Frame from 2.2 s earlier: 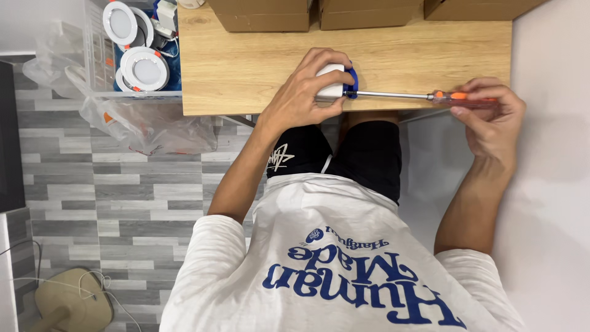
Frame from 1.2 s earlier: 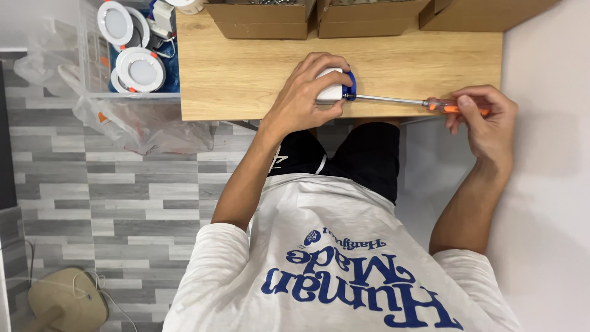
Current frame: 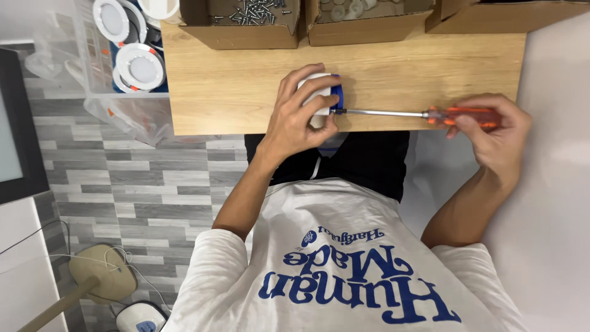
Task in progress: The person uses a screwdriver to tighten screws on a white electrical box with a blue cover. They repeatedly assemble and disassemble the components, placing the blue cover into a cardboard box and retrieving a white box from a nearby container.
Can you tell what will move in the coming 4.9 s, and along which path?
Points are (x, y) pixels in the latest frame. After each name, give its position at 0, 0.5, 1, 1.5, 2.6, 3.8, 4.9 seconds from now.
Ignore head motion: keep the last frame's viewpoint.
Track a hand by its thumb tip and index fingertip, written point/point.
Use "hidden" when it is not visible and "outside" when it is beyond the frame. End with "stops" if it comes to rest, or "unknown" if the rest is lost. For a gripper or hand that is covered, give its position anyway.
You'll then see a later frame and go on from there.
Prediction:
orange-handled screwdriver: (424, 114) (434, 121) (450, 102) (454, 94) (433, 101) (427, 103) (431, 106)
white electrical box: (317, 94) (309, 88) (308, 92) (313, 94) (322, 82) stops
blue socket cover with black insert: (337, 94) (326, 85) (329, 90) (334, 90) (340, 75) (339, 81) (342, 82)
left hand: (331, 113)/(335, 104) (331, 105)/(326, 108) (275, 3)/(262, 5) (333, 115)/(336, 83) (347, 96)/(341, 71) (340, 97)/(342, 79) (338, 98)/(343, 80)
right hand: (456, 115)/(461, 108) (464, 132)/(486, 122) (488, 116)/(508, 108) (495, 110)/(514, 99) (486, 98)/(490, 96) (459, 117)/(475, 99) (469, 101)/(476, 91)

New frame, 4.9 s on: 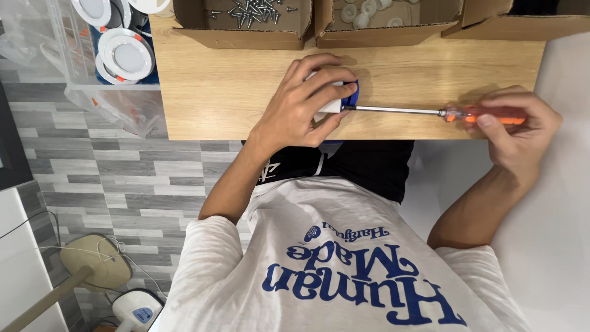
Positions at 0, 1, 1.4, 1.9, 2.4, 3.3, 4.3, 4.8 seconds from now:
orange-handled screwdriver: (439, 113) (440, 112) (440, 110) (437, 114) (435, 111) (451, 109) (475, 113) (469, 115)
left hand: (345, 109)/(352, 90) (340, 109)/(352, 90) (339, 109)/(351, 90) (338, 110)/(349, 92) (339, 108)/(345, 96) (343, 104)/(344, 103) (305, 46)/(280, 47) (352, 110)/(354, 84)
right hand: (480, 111)/(488, 100) (464, 126)/(495, 97) (479, 113)/(492, 102) (486, 104)/(476, 107) (491, 111)/(485, 90) (488, 120)/(518, 113) (536, 133)/(555, 115) (541, 116)/(544, 111)

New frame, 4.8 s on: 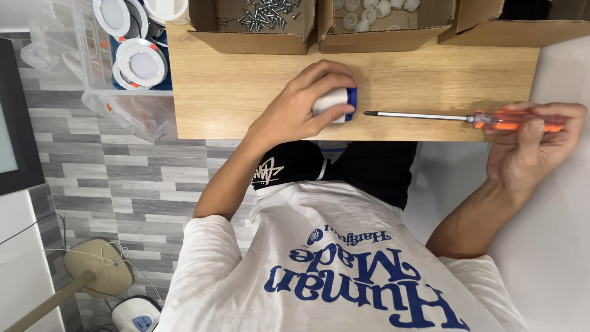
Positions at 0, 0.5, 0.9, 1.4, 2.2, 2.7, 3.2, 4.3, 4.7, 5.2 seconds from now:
orange-handled screwdriver: (466, 118) (447, 118) (441, 118) (433, 125) (428, 125) (433, 121) stops
left hand: (352, 109)/(355, 85) (346, 93)/(350, 83) stops
right hand: (535, 117)/(539, 113) (507, 112)/(513, 111) (497, 110)/(501, 111) (479, 118)/(482, 123) (466, 118)/(461, 118) (460, 137)/(490, 97) (468, 127)/(482, 120) (461, 142)/(487, 108) (473, 123)/(478, 119) (463, 144)/(480, 107)

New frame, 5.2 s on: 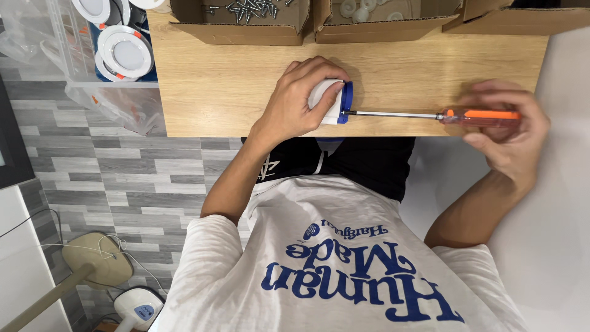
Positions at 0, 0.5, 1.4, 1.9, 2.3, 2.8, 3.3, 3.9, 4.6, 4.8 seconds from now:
orange-handled screwdriver: (437, 116) (439, 114) (447, 110) (442, 113) (436, 118) (441, 103) (442, 92) (430, 77) stops
white electrical box: (325, 101) (325, 101) (328, 101) (325, 102) (325, 103) (323, 106) (328, 100) (328, 100) (317, 85) (320, 88)
blue socket cover with black insert: (346, 101) (346, 102) (349, 103) (347, 105) (347, 106) (348, 105) (353, 100) (353, 100) (355, 91) (360, 91)
left hand: (341, 84)/(346, 82) (341, 84)/(344, 83) (343, 83)/(348, 82) (341, 83)/(346, 83) (340, 84)/(344, 82) (351, 115)/(350, 96) (267, 10)/(283, 18) (332, 85)/(324, 74) (327, 74)/(332, 57) (348, 99)/(346, 71)
right hand: (468, 138)/(487, 98) (473, 125)/(490, 120) (480, 128)/(513, 114) (472, 133)/(495, 131) (466, 132)/(480, 119) (479, 119)/(492, 109) (469, 107)/(490, 101) (440, 90)/(458, 77) (348, 115)/(358, 67) (351, 111)/(362, 66)

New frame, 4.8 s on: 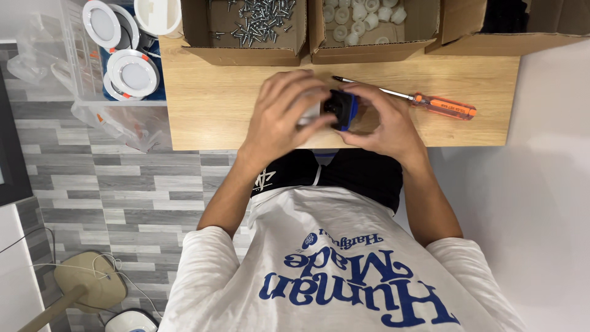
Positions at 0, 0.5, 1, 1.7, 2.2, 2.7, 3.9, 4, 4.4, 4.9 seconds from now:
orange-handled screwdriver: (408, 97) (408, 97) (408, 97) (408, 97) (408, 97) (408, 97) (360, 156) (355, 159) (353, 159) (351, 163)
blue socket cover with black insert: (343, 111) (352, 115) (362, 114) (350, 116) (367, 118) (330, 145) (309, 104) stops
black rubber gasket ring: (339, 110) (347, 114) (356, 112) hidden hidden hidden hidden hidden hidden hidden
left hand: (333, 117)/(330, 93) (349, 135)/(351, 109) (353, 128)/(344, 127) (482, 33)/(478, 31) (399, 111)/(407, 83) (303, 144)/(327, 110) (292, 102)/(308, 84) (293, 99)/(308, 80) (300, 99)/(308, 80) (304, 105)/(309, 94)
right hand: (338, 128)/(345, 89) (339, 133)/(352, 92) (340, 129)/(359, 91) (343, 128)/(353, 95) (346, 139)/(366, 98) (321, 170)/(329, 121) (364, 183)/(368, 158) (360, 184)/(363, 159) (358, 182)/(359, 158) (361, 190)/(360, 164)

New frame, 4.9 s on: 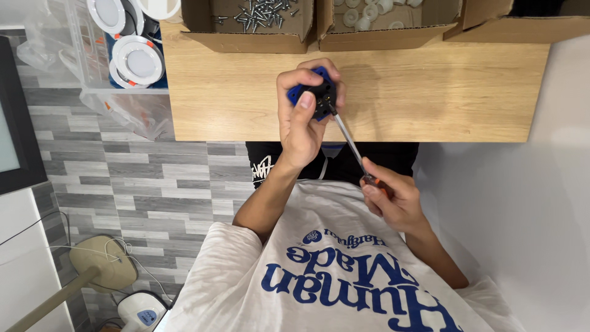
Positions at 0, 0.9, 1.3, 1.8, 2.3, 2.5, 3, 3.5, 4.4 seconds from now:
orange-handled screwdriver: (359, 157) (357, 151) (350, 154) (357, 150) (350, 160) (352, 159) (352, 157) (348, 159) (518, 68)
blue socket cover with black insert: (313, 94) (315, 91) (310, 92) (314, 90) (302, 92) (303, 91) (305, 91) (310, 94) outside
left hand: (309, 95)/(315, 84) (306, 90)/(318, 80) (296, 86)/(309, 78) (303, 84)/(314, 77) (290, 90)/(302, 80) (293, 91)/(303, 80) (295, 91)/(305, 81) (297, 92)/(309, 83) (92, 34)/outside
right hand: (368, 186)/(368, 159) (362, 173)/(364, 155) (359, 182)/(355, 159) (362, 172)/(360, 153) (358, 191)/(358, 164) (358, 187)/(362, 162) (356, 179)/(361, 160) (354, 186)/(355, 162) (483, 133)/(506, 102)

